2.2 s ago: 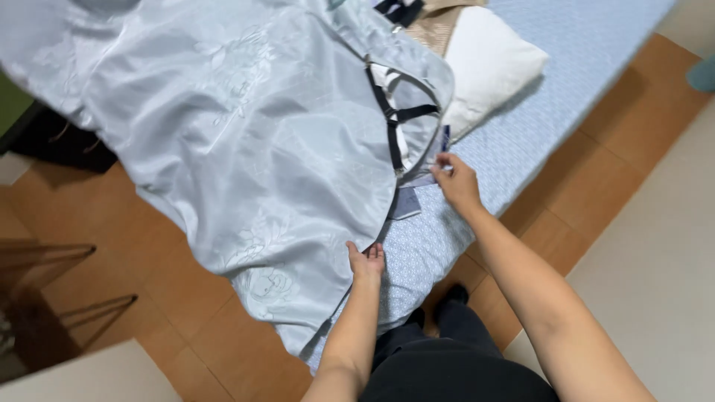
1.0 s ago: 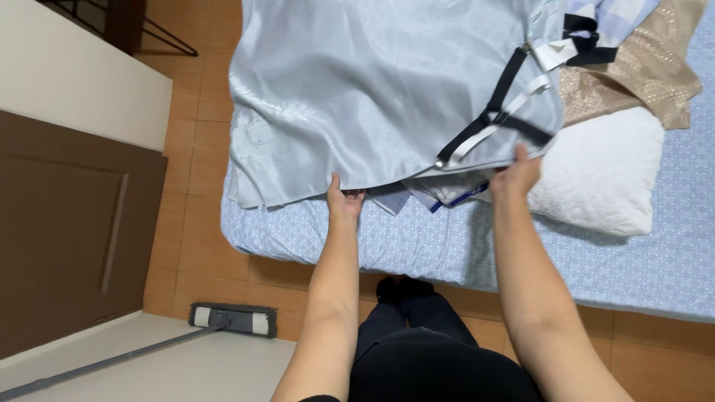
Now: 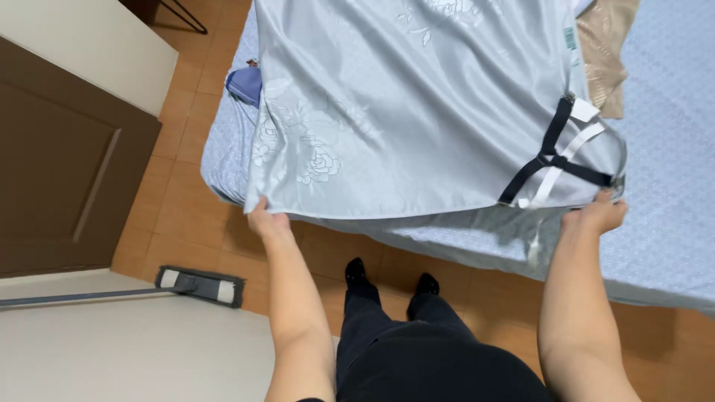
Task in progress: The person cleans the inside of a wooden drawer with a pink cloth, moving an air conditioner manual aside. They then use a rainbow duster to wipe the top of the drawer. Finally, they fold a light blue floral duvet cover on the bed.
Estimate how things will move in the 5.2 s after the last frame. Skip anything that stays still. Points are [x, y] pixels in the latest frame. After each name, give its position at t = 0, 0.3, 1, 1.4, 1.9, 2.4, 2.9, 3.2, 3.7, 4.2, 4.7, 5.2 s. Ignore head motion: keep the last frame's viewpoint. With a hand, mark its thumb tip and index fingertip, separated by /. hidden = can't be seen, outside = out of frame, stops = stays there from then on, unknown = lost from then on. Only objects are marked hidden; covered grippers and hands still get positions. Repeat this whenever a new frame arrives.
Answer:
light blue floral duvet cover: [419, 95] [451, 114] [489, 123] [472, 110] [457, 77] [413, 89] [407, 102] [392, 107] [422, 74] [406, 62] [425, 34] [423, 37]
left hand: [263, 197]/[257, 188] [257, 236]/[263, 225] [387, 229]/[381, 238] [349, 177]/[334, 166] [347, 101]/[350, 90] [302, 149]/[306, 146] [276, 179]/[281, 172] [227, 187]/[229, 181] [368, 111]/[363, 96] outside outside outside
right hand: [604, 193]/[613, 187] [690, 209]/[709, 203] [387, 237]/[378, 205] [418, 287]/[394, 284] [478, 294]/[460, 276] [503, 279]/[497, 260] [467, 279]/[450, 259] [425, 231]/[409, 209] [492, 167]/[490, 161] [576, 71]/[592, 62] [599, 94]/[603, 93] [613, 119]/[621, 118]

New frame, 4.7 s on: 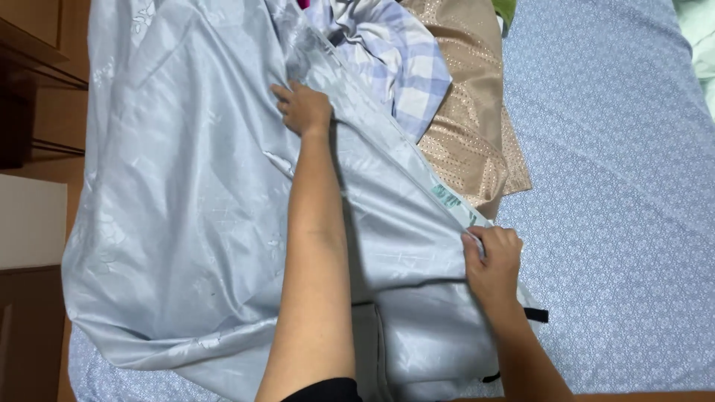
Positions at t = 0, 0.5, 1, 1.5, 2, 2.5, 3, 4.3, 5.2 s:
light blue floral duvet cover: [257, 190] [267, 177] [257, 226] [288, 244] [226, 355] [255, 296] [206, 286] [159, 185] [150, 123]
left hand: [311, 92]/[287, 80] [386, 52]/[374, 30] [175, 278]/[164, 259] [156, 346]/[159, 324] [134, 369]/[149, 362] [144, 375]/[160, 358] [134, 367]/[141, 358] [37, 251]/[55, 247] [42, 76]/[67, 79]
right hand: [463, 237]/[468, 233] [496, 243]/[505, 238] [334, 320]/[339, 290] [318, 399]/[323, 390] outside outside outside [105, 248]/[106, 248] [70, 206]/[68, 209]

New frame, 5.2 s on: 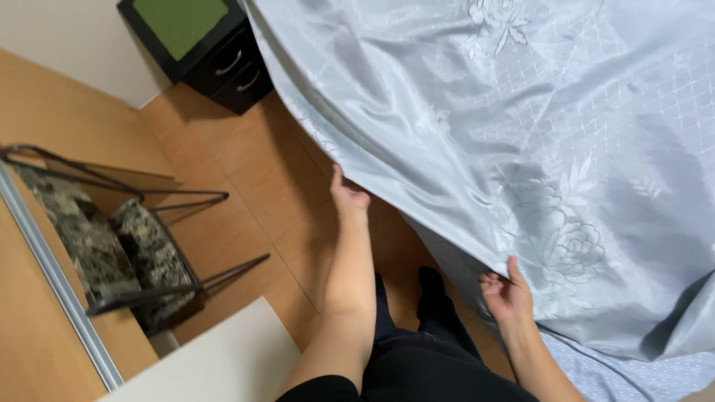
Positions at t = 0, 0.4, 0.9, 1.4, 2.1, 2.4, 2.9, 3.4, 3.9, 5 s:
light blue floral duvet cover: [525, 134] [484, 116] [487, 127] [463, 117] [458, 63] [460, 44] [428, 15] [425, 10] [420, 2] outside
left hand: [335, 166]/[348, 158] [338, 140]/[353, 157] [369, 150]/[378, 154] [281, 90]/[278, 81] [297, 18]/[301, 31] [420, 13]/[422, 16] outside outside outside outside
right hand: [516, 256]/[504, 262] [536, 254]/[525, 252] [535, 272]/[525, 273] [403, 199]/[422, 198] [388, 127]/[387, 121] [440, 45]/[447, 44] outside outside outside outside

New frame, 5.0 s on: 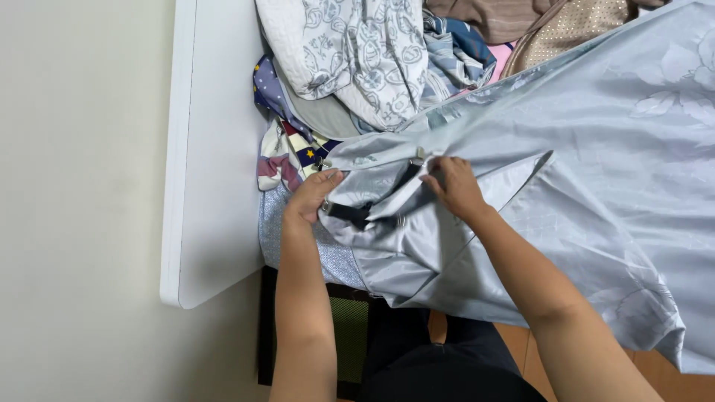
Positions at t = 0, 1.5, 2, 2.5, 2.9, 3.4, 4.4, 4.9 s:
light blue floral duvet cover: [559, 184] [710, 269] outside outside [685, 222] outside outside outside
left hand: [338, 169]/[346, 171] [610, 302]/[628, 303] [654, 297]/[687, 272] [651, 277]/[672, 274] [547, 237]/[569, 222] [553, 160]/[556, 150] [618, 209]/[608, 193] [590, 188]/[593, 176]
right hand: [422, 179]/[433, 167] [638, 310]/[602, 279] outside [705, 280]/[685, 240] outside outside outside outside

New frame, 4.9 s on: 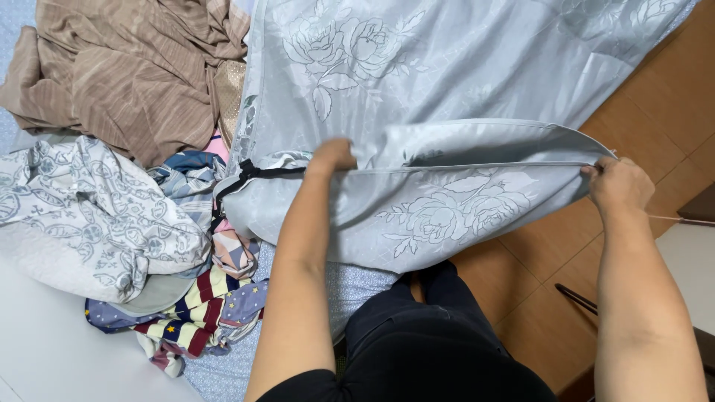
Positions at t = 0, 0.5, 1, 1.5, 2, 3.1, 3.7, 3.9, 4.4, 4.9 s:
light blue floral duvet cover: [447, 106] [444, 108] [440, 101] [446, 98] [464, 78] outside outside outside outside outside
left hand: [352, 163]/[350, 150] [341, 193]/[336, 173] [334, 133]/[338, 117] [292, 116]/[280, 110] [283, 71]/[284, 74] outside outside outside outside outside
right hand: [584, 168]/[595, 166] [597, 160]/[602, 161] [589, 150]/[594, 152] [598, 145]/[607, 150] [625, 134]/[637, 130] outside outside outside outside outside

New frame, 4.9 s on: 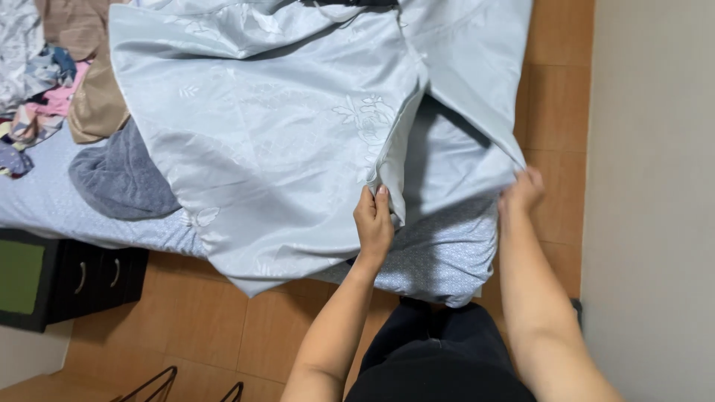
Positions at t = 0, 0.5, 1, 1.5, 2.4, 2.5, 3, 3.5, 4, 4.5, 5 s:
light blue floral duvet cover: [307, 117] [335, 122] [377, 109] [366, 132] [350, 170] [337, 176] [339, 182] [336, 166] [362, 163] [377, 169] [373, 186]
left hand: [382, 186]/[387, 198] [446, 192]/[452, 172] [545, 195]/[550, 173] [388, 244]/[391, 254] [201, 287]/[197, 279] [142, 284]/[141, 274] [307, 263]/[295, 262] [450, 256]/[455, 239] [491, 234]/[496, 224] [565, 225]/[565, 216] [439, 247]/[438, 253]
right hand: [520, 170]/[518, 165] [499, 201]/[507, 192] [513, 153]/[503, 149] [646, 92]/[656, 83] [424, 218]/[430, 222] [418, 217]/[421, 222] [453, 246]/[469, 242] [510, 244]/[515, 244] [526, 221]/[536, 211] [564, 220]/[556, 209] [566, 201]/[560, 200]

